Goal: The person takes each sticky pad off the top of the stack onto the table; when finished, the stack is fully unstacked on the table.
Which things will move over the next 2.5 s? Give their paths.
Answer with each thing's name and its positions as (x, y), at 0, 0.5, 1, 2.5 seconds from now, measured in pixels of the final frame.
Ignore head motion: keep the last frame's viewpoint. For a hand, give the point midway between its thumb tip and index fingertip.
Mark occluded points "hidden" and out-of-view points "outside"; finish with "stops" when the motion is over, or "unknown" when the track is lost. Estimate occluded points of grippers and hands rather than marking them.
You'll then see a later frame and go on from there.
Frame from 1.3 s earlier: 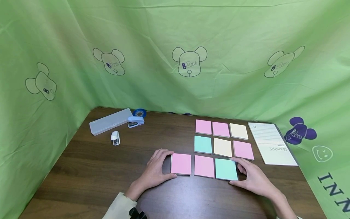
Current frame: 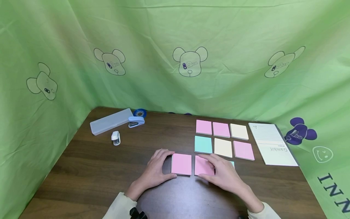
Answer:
pink sticky pad: (182, 164) (182, 164) (182, 163) (183, 142)
right hand: (201, 167) (189, 167) (189, 167) (189, 144)

